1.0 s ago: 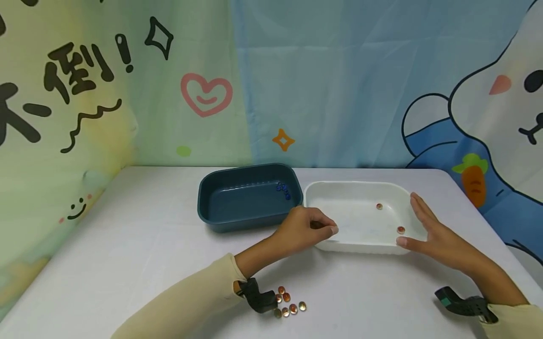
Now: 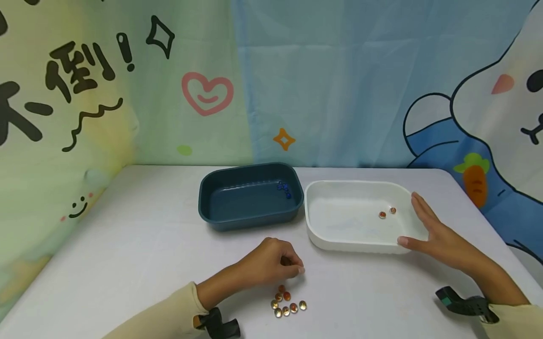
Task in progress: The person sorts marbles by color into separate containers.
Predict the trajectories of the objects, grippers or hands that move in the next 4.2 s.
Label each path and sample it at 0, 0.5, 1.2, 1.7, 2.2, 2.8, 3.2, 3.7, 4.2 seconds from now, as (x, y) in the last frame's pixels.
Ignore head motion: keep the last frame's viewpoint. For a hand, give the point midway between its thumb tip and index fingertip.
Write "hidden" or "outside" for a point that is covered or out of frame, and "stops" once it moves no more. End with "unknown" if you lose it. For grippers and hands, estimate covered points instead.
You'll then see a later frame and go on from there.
amber glass marble: (282, 288) (282, 288) hidden hidden (283, 276) hidden hidden hidden hidden
left hand: (307, 267) (294, 278) (294, 283) (293, 275) (294, 273) (295, 266) (296, 264) (295, 251) (320, 238)

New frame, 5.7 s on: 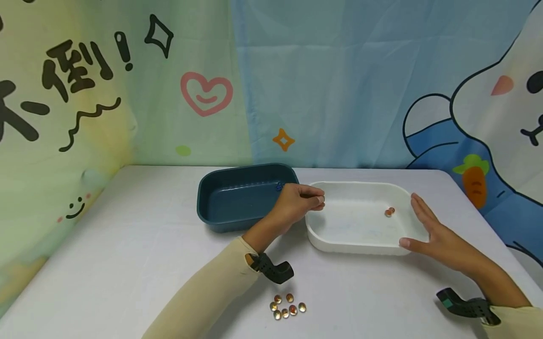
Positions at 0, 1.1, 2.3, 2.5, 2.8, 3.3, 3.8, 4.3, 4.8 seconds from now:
left hand: (329, 197) (327, 204) (303, 266) (298, 272) (292, 281) (293, 284) (292, 283) (288, 276) (299, 260)

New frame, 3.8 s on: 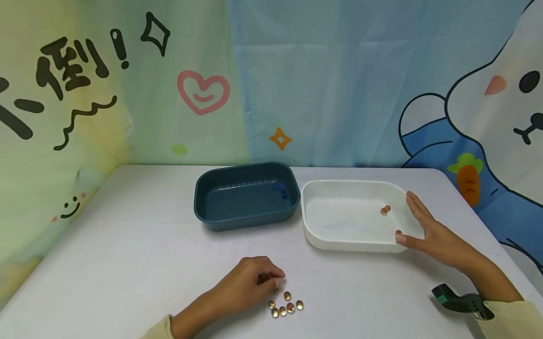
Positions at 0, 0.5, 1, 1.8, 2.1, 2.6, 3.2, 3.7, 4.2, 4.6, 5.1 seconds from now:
amber glass marble: hidden hidden hidden hidden hidden hidden hidden (318, 195) (394, 223) stops
left hand: (290, 281) (285, 275) (296, 259) (315, 229) (318, 217) (325, 207) (319, 193) (320, 192) (321, 197) (323, 215) (316, 244)

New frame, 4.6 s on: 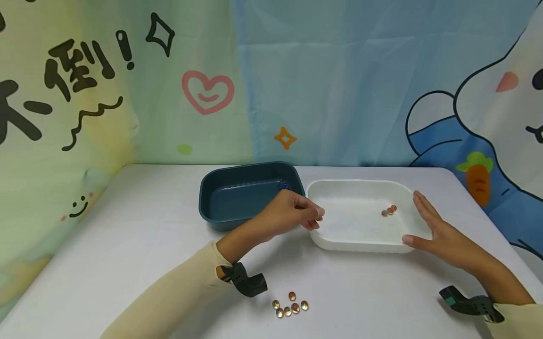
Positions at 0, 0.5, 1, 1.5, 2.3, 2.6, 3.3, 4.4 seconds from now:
left hand: (328, 215) (321, 245) (307, 267) (299, 287) (286, 298) (287, 298) (286, 295) (284, 267)

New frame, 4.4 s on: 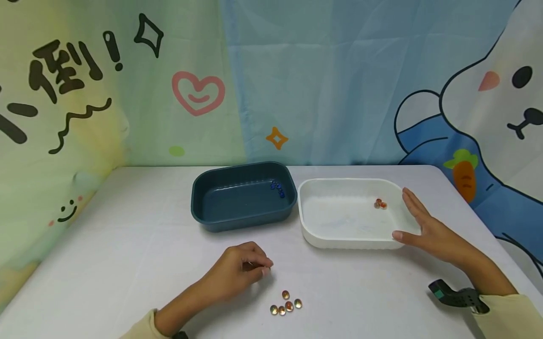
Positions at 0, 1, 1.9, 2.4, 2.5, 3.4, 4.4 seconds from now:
amber glass marble: hidden (282, 231) (302, 211) (331, 210) (336, 210) (387, 209) (387, 209)
left hand: (276, 266) (289, 229) (306, 208) (314, 194) (313, 192) (315, 185) (310, 205)

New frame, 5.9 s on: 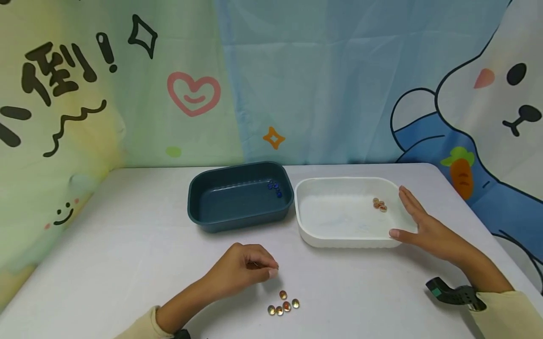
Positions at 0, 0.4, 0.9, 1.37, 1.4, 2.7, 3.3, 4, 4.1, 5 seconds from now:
amber glass marble: (271, 310) (271, 310) (271, 310) (271, 310) (271, 310) (273, 302) (274, 279) (275, 254) (276, 251) (291, 229)
left hand: (284, 267) (278, 286) (275, 299) (277, 304) (277, 304) (282, 300) (278, 285) (282, 251) (283, 249) (298, 226)

